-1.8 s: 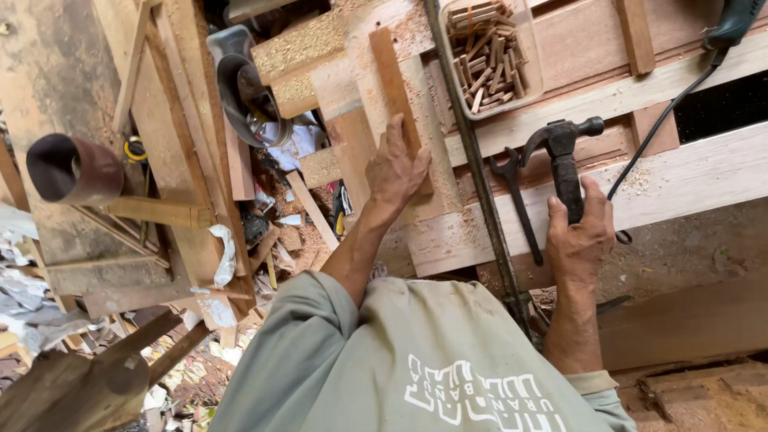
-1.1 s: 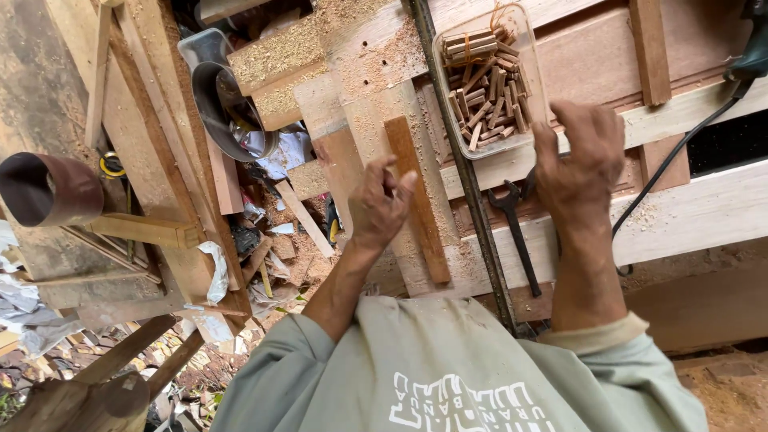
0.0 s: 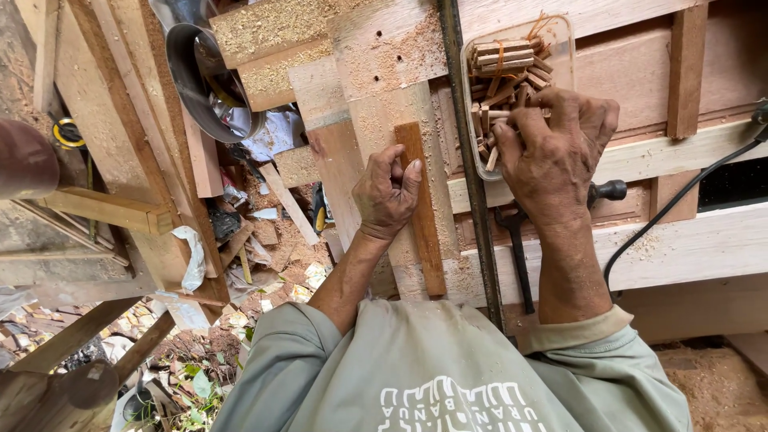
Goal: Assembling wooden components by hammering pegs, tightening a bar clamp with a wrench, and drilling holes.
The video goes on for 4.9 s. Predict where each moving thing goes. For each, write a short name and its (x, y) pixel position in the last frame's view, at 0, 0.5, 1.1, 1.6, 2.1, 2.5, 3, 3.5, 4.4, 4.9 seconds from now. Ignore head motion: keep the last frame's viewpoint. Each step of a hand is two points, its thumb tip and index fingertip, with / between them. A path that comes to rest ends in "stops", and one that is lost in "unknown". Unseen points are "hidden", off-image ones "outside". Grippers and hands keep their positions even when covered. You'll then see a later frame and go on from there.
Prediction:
black claw hammer: (576, 222) (576, 222) (576, 222) (576, 222) (576, 222) (576, 224) (566, 258) (448, 238) (466, 204) (481, 191)
small wooden peg: hidden hidden (519, 141) (512, 196) (470, 225) (441, 194) (423, 188) (376, 73) (376, 18) (383, 27)
left hand: (415, 162)/(402, 148) (415, 162)/(403, 149) (418, 162)/(406, 149) (471, 207)/(468, 180) (459, 223)/(477, 225) (429, 199)/(441, 201) (429, 201)/(421, 185) (375, 87)/(376, 79) (378, 26)/(377, 25) (385, 37)/(385, 34)
right hand: (496, 123)/(515, 124) (492, 119)/(508, 103) (522, 146)/(526, 149) (517, 214)/(512, 207) (527, 258)/(506, 259) (557, 264)/(588, 262) (529, 308)/(533, 288) (446, 284)/(453, 265) (458, 253)/(463, 234) (473, 239)/(476, 233)

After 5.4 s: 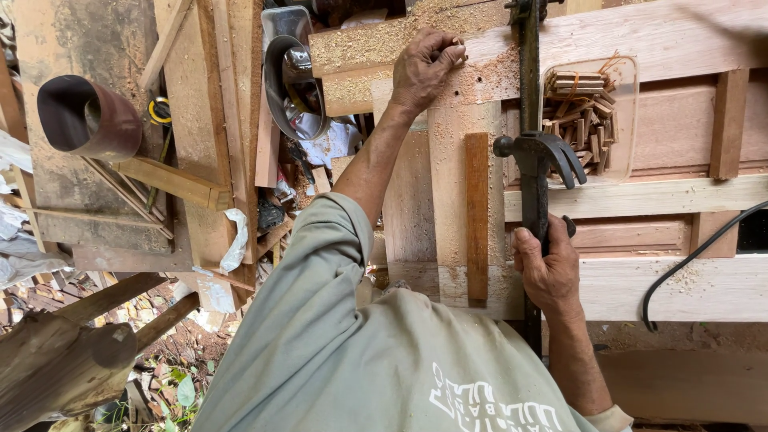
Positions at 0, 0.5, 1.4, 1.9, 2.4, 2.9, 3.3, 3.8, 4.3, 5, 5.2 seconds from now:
black claw hammer: (534, 190) (530, 179) (509, 70) (494, 72) (489, 74) (510, 68) (533, 70) (513, 67) (485, 75) (508, 53) (490, 71)
small wooden peg: (460, 42) (461, 43) (471, 51) (467, 58) stops
left hand: (463, 47)/(461, 44) (466, 46)/(462, 45) (473, 54)/(466, 43) (465, 58)/(444, 26) (446, 87)/(449, 77) (451, 89)/(452, 83) (451, 89)/(453, 81) (452, 86)/(453, 78) (454, 86)/(456, 75) (448, 80)/(436, 85) (447, 73)/(451, 77)
right hand: (522, 229)/(524, 225) (519, 220)/(521, 220) (498, 123)/(512, 82) (498, 119)/(504, 81) (483, 124)/(484, 87) (505, 120)/(526, 74) (507, 140)/(535, 98) (492, 131)/(505, 92) (484, 118)/(487, 82) (497, 110)/(513, 71) (489, 116)/(495, 79)

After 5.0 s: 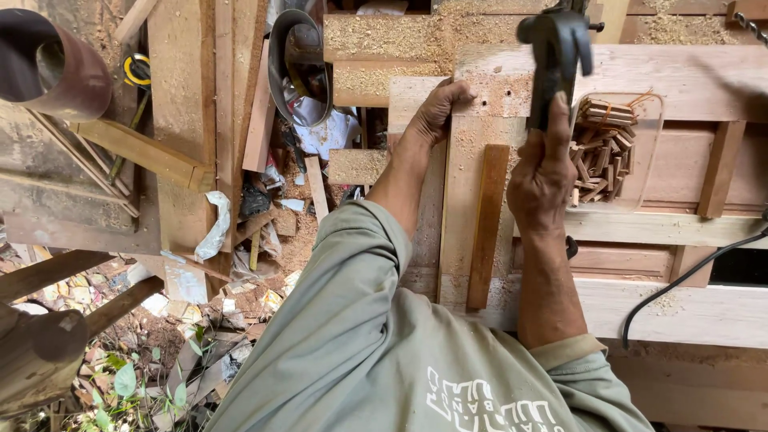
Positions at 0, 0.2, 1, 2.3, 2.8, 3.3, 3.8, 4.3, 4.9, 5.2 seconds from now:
black claw hammer: (548, 79) (520, 91) (605, 230) (620, 273) (620, 272) (617, 270) (618, 271) (616, 269) (568, 285) (529, 282)
small wooden peg: hidden hidden hidden hidden hidden (613, 184) (615, 168) (595, 191) (486, 220) (484, 228)
left hand: (473, 92)/(460, 95) (471, 85)/(474, 89) (472, 86)/(448, 56) (561, 151)/(551, 147) (586, 176)/(581, 168) (613, 194)/(621, 182) (617, 183)/(627, 155) (591, 190)/(603, 181) (485, 220)/(481, 214) (481, 233)/(481, 224)
right hand: (539, 136)/(566, 101) (520, 137)/(533, 103) (576, 265)/(594, 246) (598, 288)/(599, 279) (600, 287)/(597, 282) (599, 286)/(597, 271) (599, 286)/(598, 271) (605, 284)/(602, 276) (553, 310)/(563, 292) (526, 306)/(544, 277)

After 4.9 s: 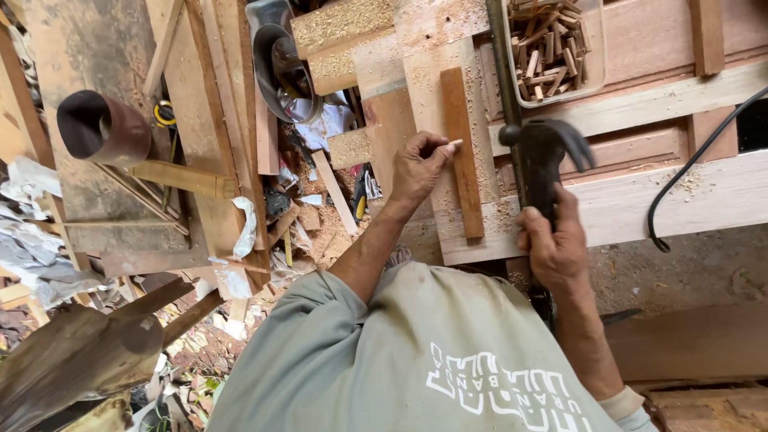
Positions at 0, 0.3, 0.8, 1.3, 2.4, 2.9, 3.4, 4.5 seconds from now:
black claw hammer: (542, 180) (503, 188) (504, 187) (510, 188) (505, 188) (497, 192) (508, 190) (508, 196)
small wooden peg: (454, 144) (457, 154) (456, 159) (458, 161) stops
left hand: (452, 144)/(447, 139) (455, 159)/(454, 151) (458, 164)/(457, 160) (457, 167)/(457, 164) (459, 171)/(459, 166) (461, 169)/(458, 158) (462, 170)/(459, 168) (458, 172)/(457, 170)
right hand: (534, 209)/(540, 188) (505, 212)/(519, 180) (502, 220)/(514, 185) (505, 223)/(517, 192) (505, 223)/(512, 191) (496, 217)/(503, 188) (509, 223)/(517, 194) (506, 232)/(519, 200)

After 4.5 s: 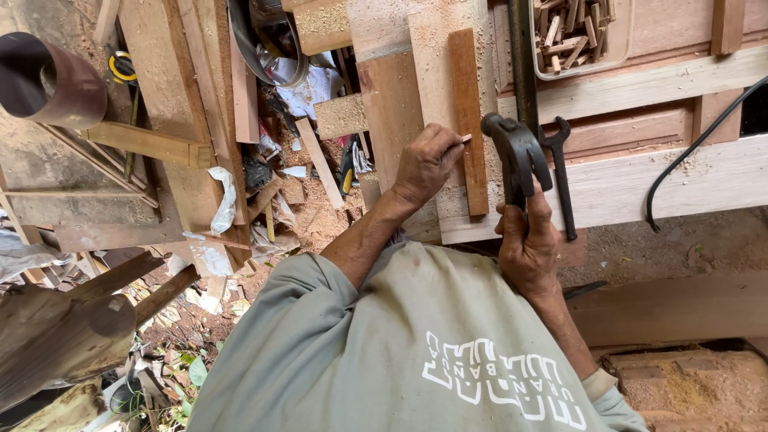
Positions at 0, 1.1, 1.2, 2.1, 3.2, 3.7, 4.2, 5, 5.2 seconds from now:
black claw hammer: (518, 174) (526, 147) (532, 140) (516, 110) outside outside outside (457, 5) outside
small wooden peg: (463, 139) outside outside outside (441, 1) stops
left hand: (462, 146)/(460, 145) outside outside outside outside (435, 15)/outside (439, 23)/(432, 24) (441, 24)/(454, 34) (444, 25)/(438, 16)
right hand: (514, 211)/(530, 179) (506, 193)/(530, 162) (505, 182)/(512, 169) (502, 156)/(514, 129) (488, 54)/(502, 5) (526, 47)/outside (512, 50)/outside (465, 56)/(469, 16) (503, 35)/outside

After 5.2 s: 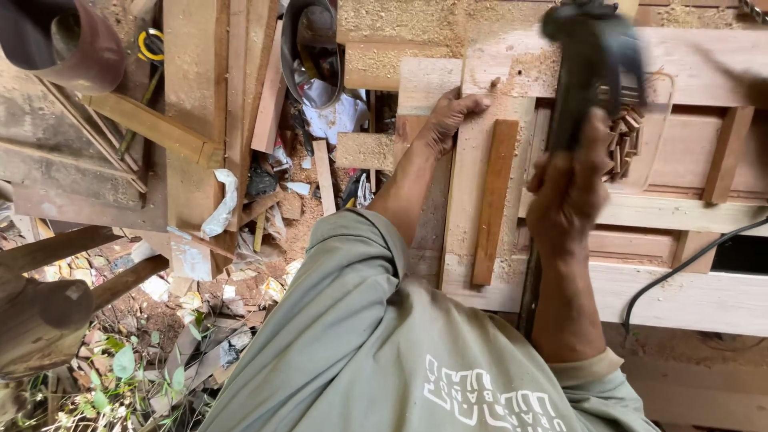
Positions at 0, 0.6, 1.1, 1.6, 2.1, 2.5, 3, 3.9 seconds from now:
black claw hammer: (581, 89) (635, 123) (642, 109) (626, 114) (613, 101) (600, 88) (579, 90) (565, 86)
right hand: (566, 155)/(596, 113) (592, 186)/(638, 131) (566, 165)/(589, 123) (553, 164)/(562, 133) (574, 169)/(612, 136) (571, 157)/(606, 113) (560, 154)/(595, 114) (554, 151)/(582, 110)

